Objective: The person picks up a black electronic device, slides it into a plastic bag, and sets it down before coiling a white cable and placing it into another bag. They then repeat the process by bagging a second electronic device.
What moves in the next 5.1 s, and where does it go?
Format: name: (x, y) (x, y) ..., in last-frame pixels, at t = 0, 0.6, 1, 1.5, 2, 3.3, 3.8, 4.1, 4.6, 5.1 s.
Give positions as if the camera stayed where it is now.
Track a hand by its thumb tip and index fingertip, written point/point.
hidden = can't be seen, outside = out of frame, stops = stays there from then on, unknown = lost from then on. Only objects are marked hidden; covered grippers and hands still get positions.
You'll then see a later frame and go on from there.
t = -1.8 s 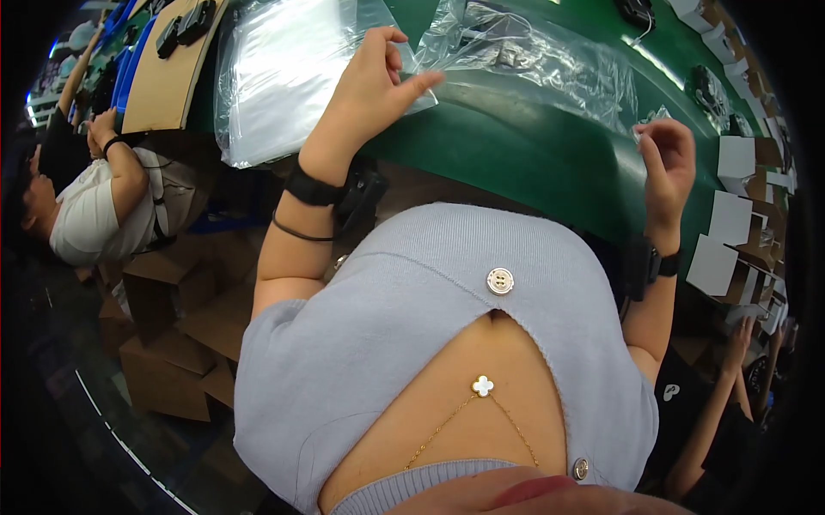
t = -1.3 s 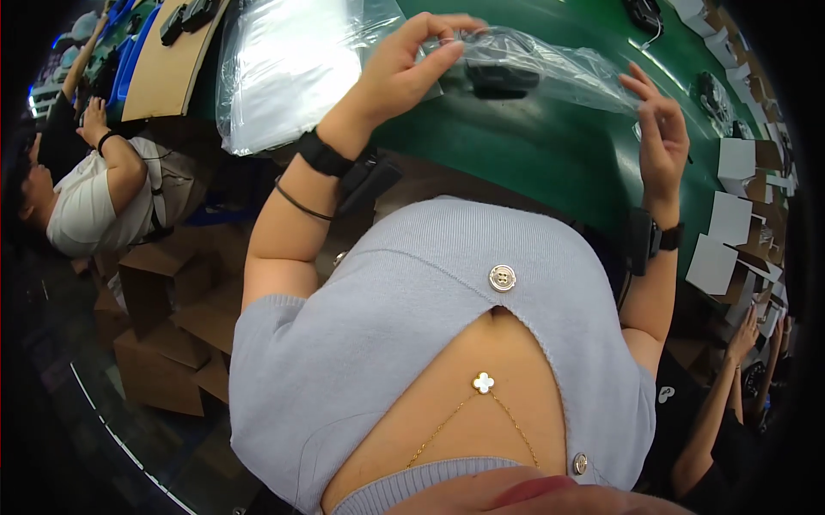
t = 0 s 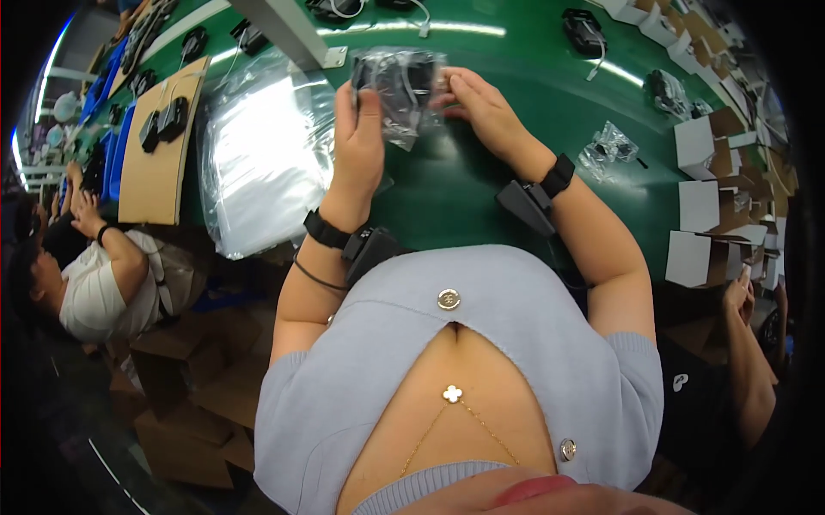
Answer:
black device with white cable: (393, 85) (550, 29) stops
clear plastic bag: (397, 95) (553, 38) stops
black device with white cable: (583, 31) (583, 31) (595, 36) (596, 40) (595, 28) (405, 179) (394, 154) (425, 146) (420, 118) (430, 112)
clear plastic bag: hidden hidden hidden hidden hidden (379, 125) (372, 124) (365, 150) (390, 123) (460, 126)
left hand: (373, 94)/(371, 77) (408, 106)/(404, 92) (417, 114)/(418, 113) (416, 118)/(417, 121) (418, 126)/(415, 121) (373, 120)/(374, 124) (375, 134)/(376, 127) (407, 158)/(417, 139) (439, 166)/(461, 140) (471, 197)/(488, 178)
right hand: (435, 105)/(432, 85) (559, 18)/(563, 21) (624, 76)/(613, 67) (615, 41)/(616, 34) (586, 31)/(612, 26) (423, 190)/(389, 144) (397, 161)/(385, 115) (424, 106)/(401, 112) (453, 106)/(420, 90) (453, 81)/(428, 74)

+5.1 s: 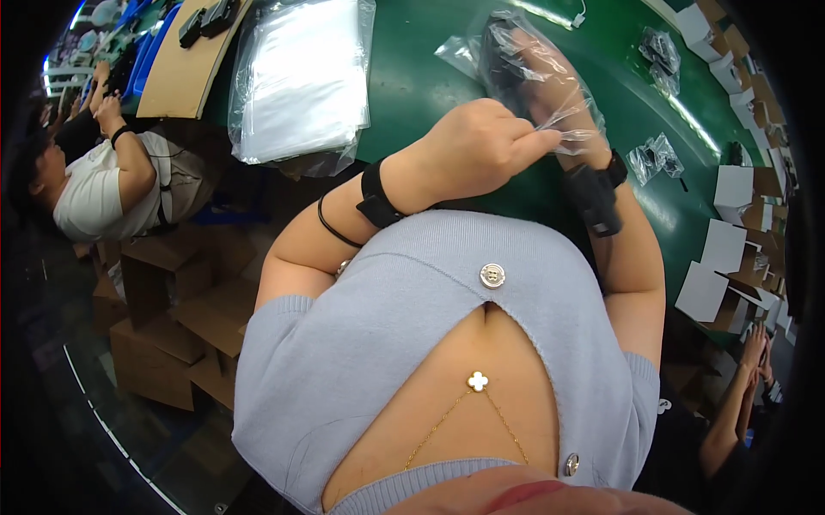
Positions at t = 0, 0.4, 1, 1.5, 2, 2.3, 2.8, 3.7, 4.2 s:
black device with white cable: (505, 54) (509, 48) (496, 64) (481, 41) (478, 53) (478, 53) (477, 103) (491, 115) (488, 91)
clear plastic bag: (528, 80) (530, 69) (522, 77) (509, 68) (509, 76) (490, 89) (519, 117) (525, 120) (493, 89)
left hand: (525, 149)/(548, 136) (582, 176)/(592, 155) (452, 60)/(434, 47) (432, 66)/(415, 52) (408, 73)/(409, 45) (384, 96)/(380, 50) (440, 122)/(435, 113) (461, 111)/(452, 101) (457, 102)/(461, 62)
right hand: (532, 36)/(505, 24) (522, 60)/(523, 29) (494, 82)/(519, 21) (481, 67)/(518, 24) (577, 128)/(576, 100) (607, 159)/(617, 132) (577, 173)/(581, 158) (622, 129)/(608, 133) (533, 69)/(538, 60)

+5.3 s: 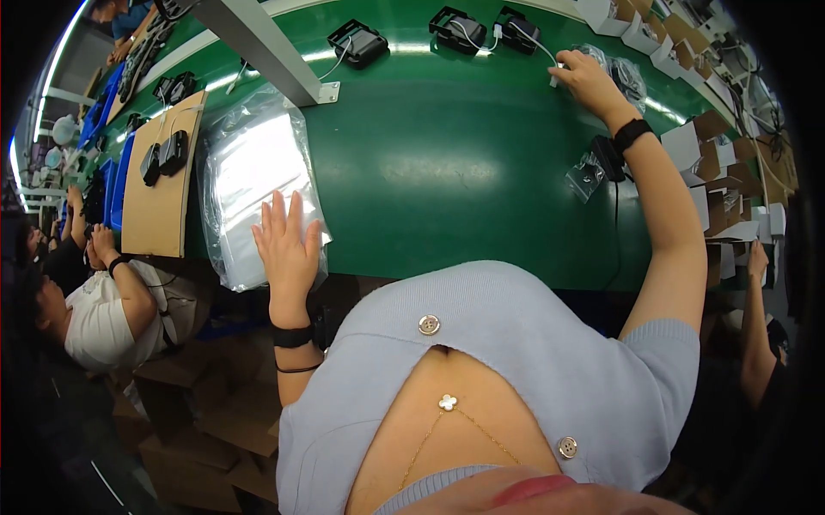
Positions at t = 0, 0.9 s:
left hand: (316, 225)/(296, 197) (299, 260)/(280, 229)
right hand: (561, 76)/(552, 63) (516, 31)/(512, 8)

